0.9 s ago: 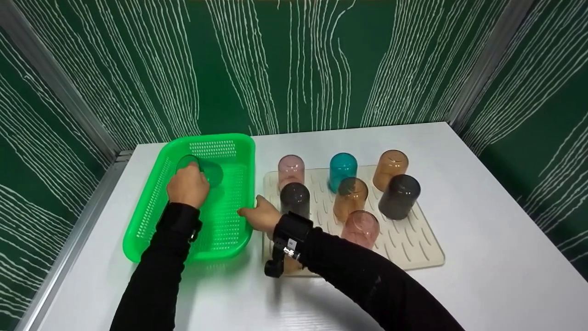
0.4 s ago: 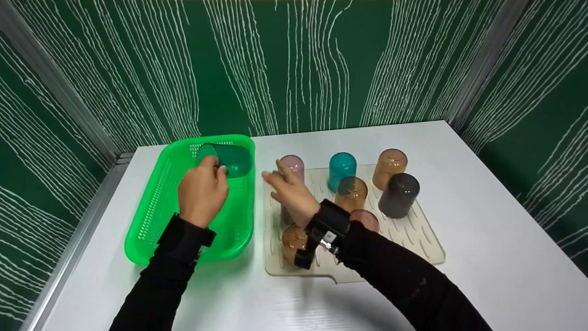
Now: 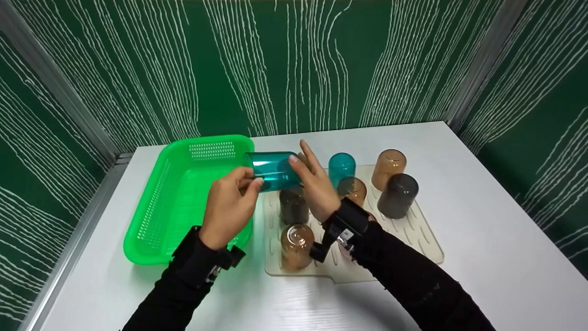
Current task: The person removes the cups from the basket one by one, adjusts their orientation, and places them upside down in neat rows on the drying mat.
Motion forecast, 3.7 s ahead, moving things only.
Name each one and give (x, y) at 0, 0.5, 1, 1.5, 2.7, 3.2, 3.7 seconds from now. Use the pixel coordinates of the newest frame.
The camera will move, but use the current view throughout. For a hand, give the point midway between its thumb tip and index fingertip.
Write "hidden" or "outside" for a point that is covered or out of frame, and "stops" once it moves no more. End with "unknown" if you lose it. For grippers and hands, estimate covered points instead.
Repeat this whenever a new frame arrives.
teal translucent cup: (273, 171) (287, 184) (313, 189) (386, 179) (403, 231) stops
left hand: (273, 176) (285, 191) (298, 206) (302, 232) (294, 250) stops
right hand: (309, 149) (311, 161) (334, 165) (400, 159) (407, 214) stops

